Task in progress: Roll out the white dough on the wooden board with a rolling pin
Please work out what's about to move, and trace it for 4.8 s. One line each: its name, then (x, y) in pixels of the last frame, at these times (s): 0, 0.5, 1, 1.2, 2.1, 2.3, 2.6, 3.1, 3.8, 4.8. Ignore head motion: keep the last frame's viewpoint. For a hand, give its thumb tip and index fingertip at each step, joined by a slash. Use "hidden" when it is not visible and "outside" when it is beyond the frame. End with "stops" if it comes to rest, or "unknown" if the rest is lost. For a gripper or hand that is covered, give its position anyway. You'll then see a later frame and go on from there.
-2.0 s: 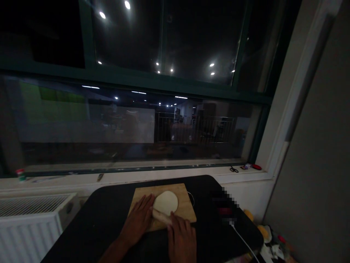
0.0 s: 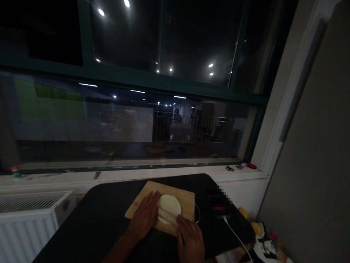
wooden rolling pin: (167, 217) (161, 207) (163, 202) (164, 202) (195, 209) (197, 203) (165, 199) (159, 197) (164, 206) (162, 196)
flat round white dough: (169, 209) (162, 205) (164, 206) (165, 205) (167, 207) (162, 203) (158, 199) (159, 199) (160, 200) (161, 196)
wooden cutting board: (162, 208) (157, 204) (158, 206) (157, 205) (158, 205) (158, 205) (158, 205) (158, 205) (158, 206) (155, 200)
left hand: (157, 207)/(160, 195) (149, 216)/(151, 204) (157, 209)/(154, 200) (159, 210)/(156, 199) (168, 202)/(171, 194) (163, 193)/(159, 197) (148, 183)/(148, 183) (150, 192)/(149, 186) (154, 204)/(155, 194) unknown
right hand: (179, 229)/(175, 220) (173, 191)/(172, 185) (164, 186)/(158, 184) (168, 187)/(163, 183) (208, 195)/(206, 204) (209, 194)/(207, 204) (177, 181)/(180, 188) (166, 185)/(163, 183) (172, 198)/(170, 196) (166, 186)/(163, 183)

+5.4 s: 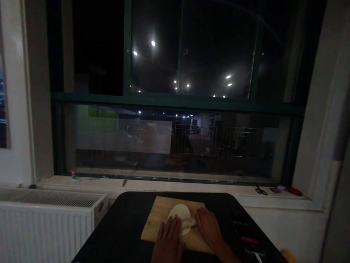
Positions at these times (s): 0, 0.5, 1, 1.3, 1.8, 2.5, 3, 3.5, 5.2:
wooden rolling pin: (187, 224) (179, 210) (189, 216) (194, 224) (186, 212) (187, 225) (187, 212) (188, 209) (191, 217)
flat round white dough: (180, 220) (181, 218) (188, 222) (191, 224) (187, 223) (187, 220) (186, 216) (187, 216) (190, 211)
wooden cutting board: (178, 224) (176, 221) (182, 225) (185, 226) (185, 226) (186, 226) (183, 220) (183, 221) (184, 212)
left hand: (180, 239)/(182, 220) (172, 217)/(168, 207) (183, 221)/(181, 208) (187, 230)/(187, 214) (179, 207)/(179, 201) (181, 202)/(183, 208) (182, 202)/(183, 197) (180, 196)/(182, 195) unknown
right hand: (197, 212)/(195, 214) (180, 196)/(175, 195) (194, 201)/(190, 199) (203, 213)/(199, 209) (190, 196)/(188, 199) (202, 213)/(202, 217) (196, 197)/(197, 203) (196, 195)/(196, 198) (202, 213)/(199, 207)

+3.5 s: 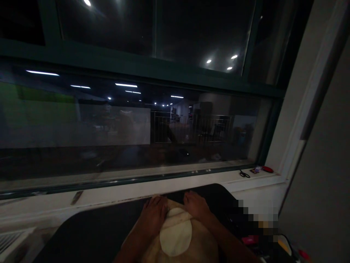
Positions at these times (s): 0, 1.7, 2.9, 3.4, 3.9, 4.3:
wooden rolling pin: (177, 219) (181, 229) (163, 222) (160, 249) (161, 257) (167, 218)
flat round white dough: (176, 232) (180, 221) (162, 216) (161, 236) (160, 245) (162, 229)
wooden cutting board: (171, 236) (171, 221) (155, 219) (155, 238) (155, 247) (160, 232)
right hand: (186, 196)/(185, 200) (194, 220)/(190, 211) (173, 210)/(171, 204) unknown

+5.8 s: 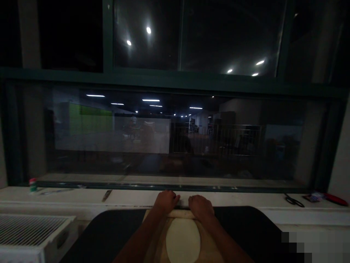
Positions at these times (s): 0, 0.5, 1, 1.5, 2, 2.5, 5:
wooden rolling pin: (182, 214) (182, 224) (180, 249) (182, 239) (181, 220) (181, 234) (191, 240)
flat round white dough: (183, 240) (182, 243) (182, 246) (183, 245) (182, 243) (182, 246) (190, 239)
wooden cutting board: (179, 243) (179, 247) (180, 253) (180, 252) (181, 247) (179, 252) (186, 240)
left hand: (180, 195)/(175, 202) (175, 206)/(176, 202) (170, 243)/(172, 224) (167, 235)/(170, 225) (169, 210)/(168, 210) (168, 224)/(171, 213) (175, 226)/(181, 216)
right hand: (192, 198)/(192, 203) (193, 215)/(194, 212) (197, 261)/(191, 238) (197, 227)/(194, 222) (191, 204)/(192, 208) (197, 222)/(195, 222) (204, 227)/(199, 219)

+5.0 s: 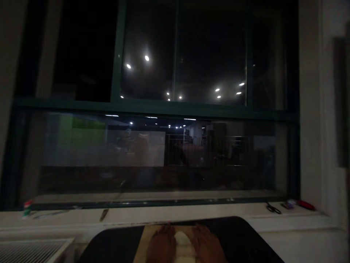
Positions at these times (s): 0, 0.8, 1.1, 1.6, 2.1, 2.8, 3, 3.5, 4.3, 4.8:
wooden rolling pin: (185, 251) outside (177, 252) outside (175, 262) (182, 251) (179, 252) outside (179, 246) (180, 237)
flat round white dough: (184, 250) outside outside outside (175, 257) (175, 257) (175, 255) (174, 255) (177, 246) (178, 244)
wooden cutting board: (180, 252) outside outside outside (166, 262) (168, 257) (168, 254) (171, 260) (170, 250) (171, 248)
left hand: (171, 239)/(176, 230) outside/(171, 254) (160, 253)/(169, 241) outside/(170, 251) outside/(168, 260) (178, 220)/(181, 218) (173, 227)/(177, 220) outside/(161, 244) (168, 235)/(168, 225) (168, 227)/(169, 217)
right hand: (196, 238)/(192, 232) (197, 260)/(196, 262) (192, 234)/(190, 236) outside/(195, 251) (190, 242)/(188, 243) (196, 250)/(192, 242) (190, 254)/(188, 244) outside/(181, 258) (188, 226)/(190, 231) (190, 220)/(190, 216)

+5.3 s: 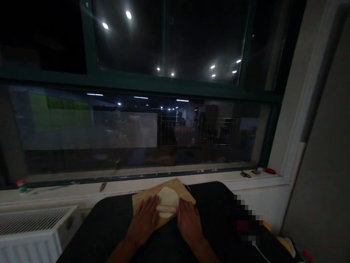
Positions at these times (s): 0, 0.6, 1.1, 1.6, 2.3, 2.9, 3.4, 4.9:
wooden rolling pin: (166, 209) (177, 205) (180, 205) (176, 224) (176, 201) (193, 214) (175, 204) (179, 215)
flat round white dough: (167, 202) (167, 202) (166, 194) (170, 201) (180, 210) (179, 206) (179, 212) (179, 212)
wooden cutting board: (162, 206) (164, 201) (163, 203) (167, 213) (174, 224) (173, 220) (177, 222) (175, 220)
left hand: (158, 212)/(160, 199) (170, 195)/(174, 186) (161, 187)/(159, 187) (152, 210)/(152, 200) (171, 201)/(169, 197) (186, 219)/(185, 204) (165, 198)/(164, 192) unknown
right hand: (180, 207)/(179, 199) (192, 187)/(185, 191) (194, 185)/(186, 192) (193, 201)/(191, 204) (176, 185)/(175, 187) (202, 204)/(197, 200) (185, 191)/(184, 190) (193, 213)/(191, 211)

